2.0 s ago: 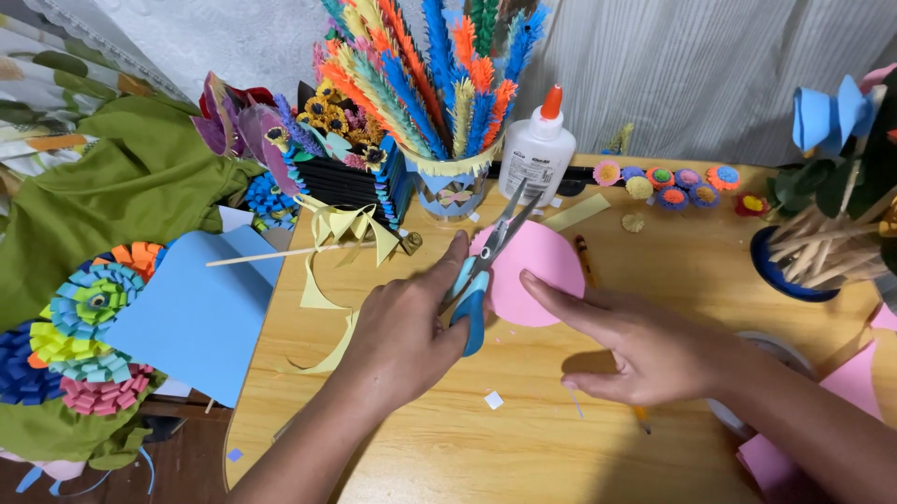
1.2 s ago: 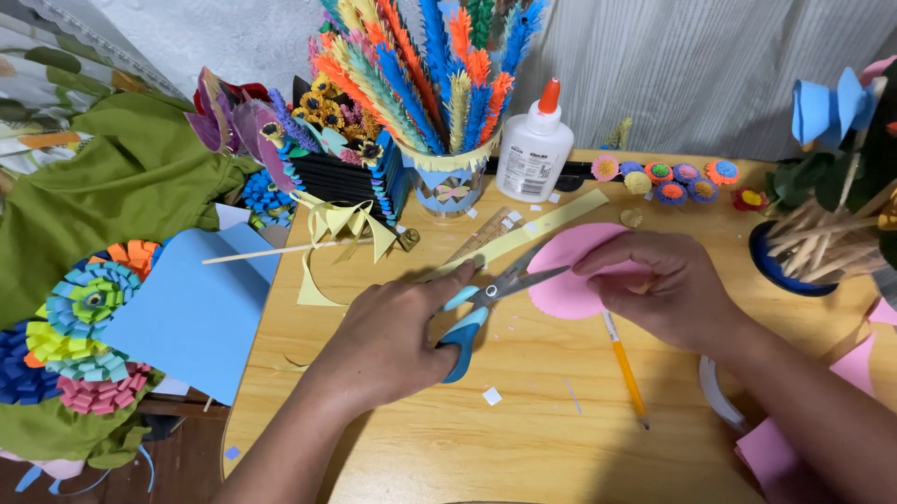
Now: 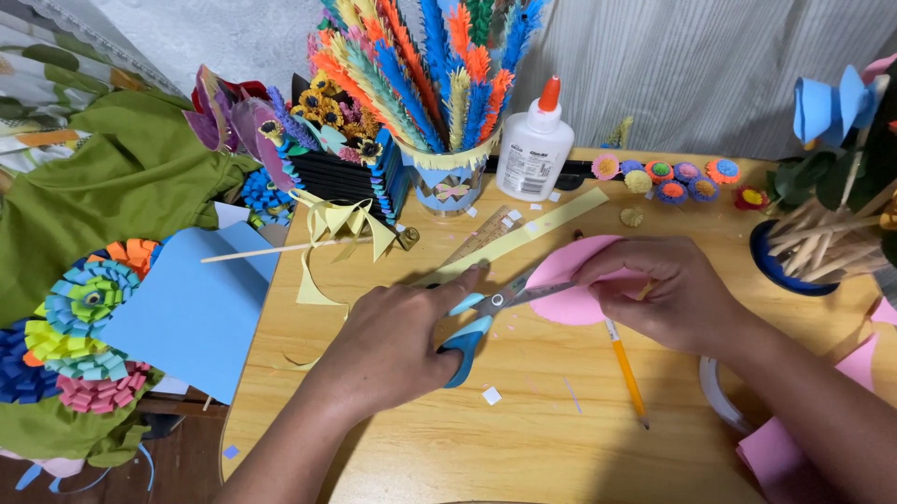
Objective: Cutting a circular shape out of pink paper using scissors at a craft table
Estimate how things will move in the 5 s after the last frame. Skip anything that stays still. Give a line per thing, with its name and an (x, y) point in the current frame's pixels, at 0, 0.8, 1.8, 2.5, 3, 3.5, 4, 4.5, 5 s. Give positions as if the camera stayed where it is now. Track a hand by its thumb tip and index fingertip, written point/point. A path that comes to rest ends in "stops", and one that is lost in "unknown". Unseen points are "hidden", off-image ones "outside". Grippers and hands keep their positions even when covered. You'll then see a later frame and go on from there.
blue-handled scissors: (493, 302) (480, 262) (484, 291) (491, 303) (488, 292) (486, 264) (459, 247) (478, 254) (488, 271)
pink paper circle: (584, 280) (542, 278) (580, 275) (580, 285) (578, 284) (531, 279) (554, 315) (551, 296) (603, 231)
left hand: (466, 342)/(488, 266) (457, 320)/(465, 235) (450, 338)/(475, 260) (453, 345)/(479, 265) (445, 336)/(475, 260) (463, 320)/(464, 239) (489, 294)/(492, 243) (498, 307)/(498, 269) (465, 328)/(483, 261)
right hand: (599, 289)/(578, 283) (575, 340)/(539, 280) (596, 291)/(579, 281) (600, 295)/(578, 297) (597, 300)/(575, 294) (568, 372)/(523, 275) (580, 344)/(556, 312) (581, 311)/(569, 296) (609, 250)/(610, 221)

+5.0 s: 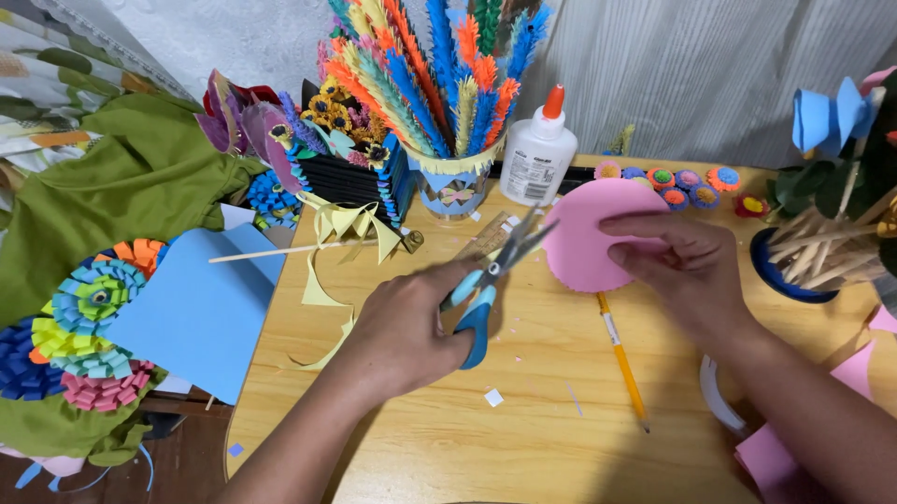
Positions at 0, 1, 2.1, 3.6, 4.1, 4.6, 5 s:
blue-handled scissors: (492, 273) (500, 287) (479, 251) (494, 295) (493, 302) (481, 255) (477, 249)
pink paper circle: (605, 235) (594, 249) (543, 253) (586, 257) (586, 263) (548, 266) (548, 265)
left hand: (469, 328)/(486, 263) (481, 336)/(493, 269) (470, 302)/(461, 232) (475, 338)/(490, 273) (462, 343)/(484, 270) (463, 314)/(463, 232) (472, 306)/(463, 241)
right hand: (611, 254)/(612, 225) (603, 265)/(599, 239) (564, 372)/(542, 266) (601, 282)/(589, 264) (606, 286)/(588, 266) (566, 344)/(544, 282) (569, 338)/(552, 279)

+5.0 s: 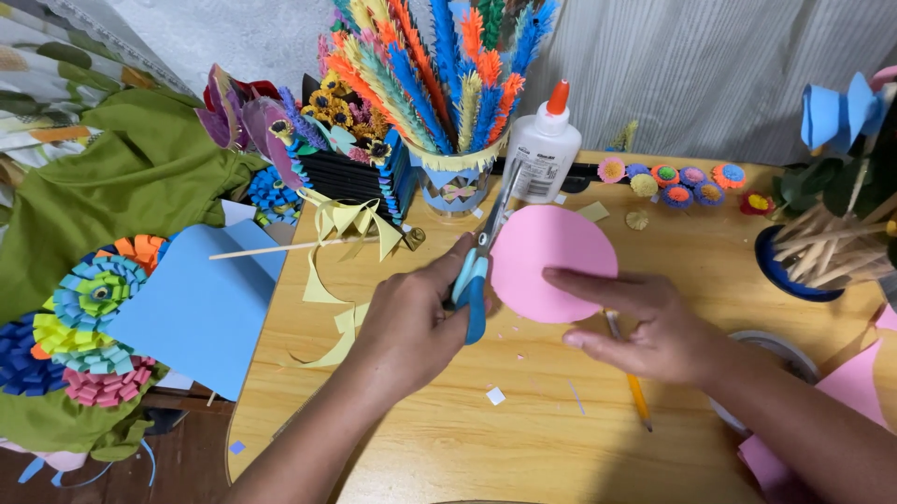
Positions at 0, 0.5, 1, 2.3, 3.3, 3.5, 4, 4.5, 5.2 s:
blue-handled scissors: (482, 246) (488, 286) (492, 289) (493, 298) (494, 300) (494, 300) (496, 311) (495, 301) (487, 253)
pink paper circle: (554, 263) (592, 251) (587, 263) (584, 271) (585, 272) (586, 272) (585, 279) (587, 275) (542, 267)
left hand: (477, 304)/(468, 239) (455, 330)/(472, 256) (462, 333)/(477, 258) (461, 340)/(479, 262) (460, 344)/(480, 264) (461, 343)/(481, 264) (454, 354)/(483, 270) (455, 342)/(481, 265) (468, 309)/(462, 226)
right hand: (574, 336)/(558, 277) (606, 281)/(593, 255) (607, 288)/(585, 267) (612, 289)/(588, 281) (613, 287)/(588, 279) (613, 287)/(587, 280) (615, 290)/(589, 287) (617, 288)/(591, 283) (574, 383)/(526, 273)

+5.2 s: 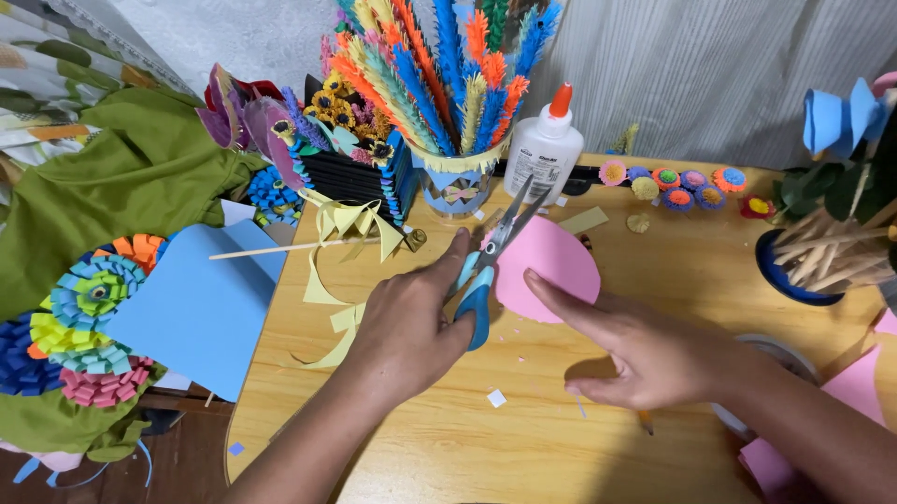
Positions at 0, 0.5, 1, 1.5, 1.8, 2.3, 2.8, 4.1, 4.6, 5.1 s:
blue-handled scissors: (489, 255) (484, 250) (491, 285) (493, 287) (495, 290) (497, 299) (499, 300) (474, 250) (491, 262) (498, 261)
pink paper circle: (544, 269) (546, 263) (599, 253) (587, 268) (587, 269) (589, 274) (590, 276) (567, 264) (558, 294) (557, 293)
left hand: (470, 311)/(464, 228) (467, 307)/(471, 235) (470, 330)/(478, 250) (464, 337)/(481, 255) (466, 337)/(481, 260) (473, 339)/(487, 263) (453, 347)/(486, 267) (454, 309)/(467, 239) (507, 307)/(508, 274) (508, 308)/(509, 277)
right hand: (576, 385)/(528, 275) (564, 380)/(536, 269) (596, 283)/(594, 259) (594, 296)/(585, 275) (597, 295)/(586, 277) (602, 299)/(588, 284) (605, 301)/(589, 286) (575, 318)/(569, 262) (585, 315)/(564, 304) (588, 310)/(563, 294)

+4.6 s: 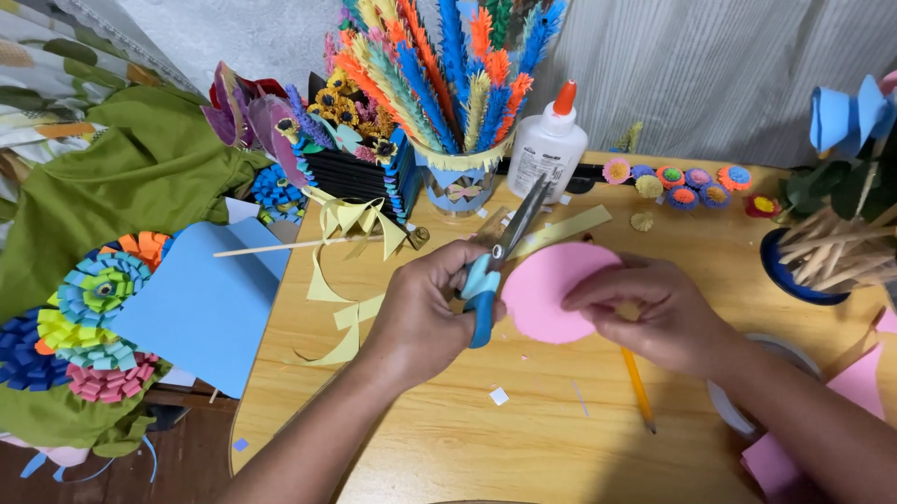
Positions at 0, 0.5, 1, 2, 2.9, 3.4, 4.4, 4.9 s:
blue-handled scissors: (495, 259) (502, 258) (527, 265) (507, 286) (510, 290) (509, 286) (480, 248) (496, 283)
pink paper circle: (562, 291) (561, 290) (587, 262) (613, 239) (607, 247) (606, 245) (572, 262) (598, 252)
left hand: (511, 304)/(512, 271) (512, 305)/(513, 274) (496, 310)/(509, 266) (490, 336)/(498, 280) (493, 337)/(499, 277) (487, 333)/(497, 274) (463, 306)/(475, 276) (461, 335)/(496, 282)
right hand: (589, 313)/(568, 301) (592, 308)/(567, 291) (602, 286)/(595, 262) (621, 261)/(615, 232) (619, 266)/(609, 241) (616, 269)/(608, 238) (586, 312)/(577, 270) (605, 283)/(595, 259)

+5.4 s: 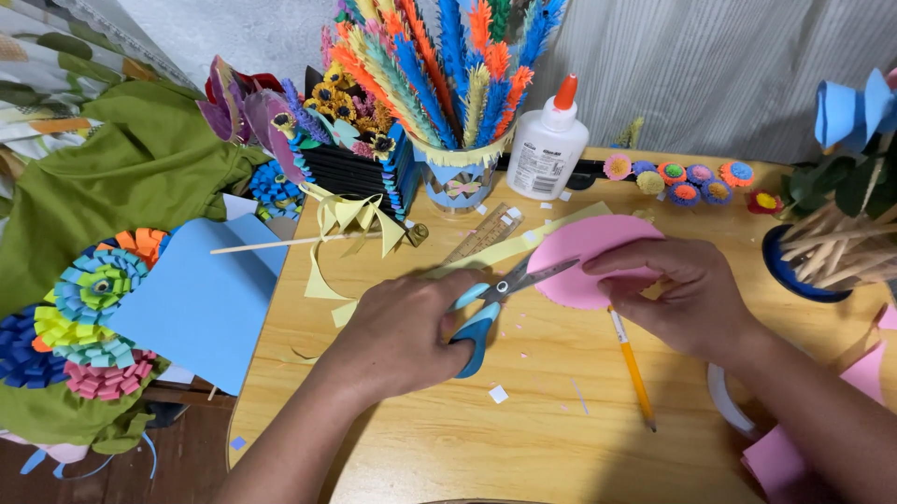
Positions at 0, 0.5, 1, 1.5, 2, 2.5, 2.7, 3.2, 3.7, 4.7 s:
blue-handled scissors: (499, 290) (499, 294) (499, 290) (488, 254) (485, 250) (493, 281) (495, 285) (499, 294) (501, 297) (488, 256)
pink paper circle: (594, 262) (594, 266) (595, 264) (560, 261) (584, 248) (601, 250) (596, 257) (595, 262) (595, 265) (571, 261)
left hand: (479, 335)/(497, 291) (467, 336)/(497, 279) (470, 329)/(499, 271) (474, 308)/(478, 233) (485, 299)/(483, 249) (473, 327)/(486, 250) (474, 328)/(489, 256) (468, 338)/(494, 261) (468, 343)/(490, 260) (462, 315)/(474, 231)
right hand: (608, 289)/(591, 271) (615, 293)/(594, 276) (613, 290)/(594, 275) (580, 368)/(548, 263) (583, 308)/(575, 255) (607, 285)/(592, 261) (603, 288)/(587, 268) (607, 291)/(588, 273) (608, 292)/(589, 274) (578, 345)/(551, 266)

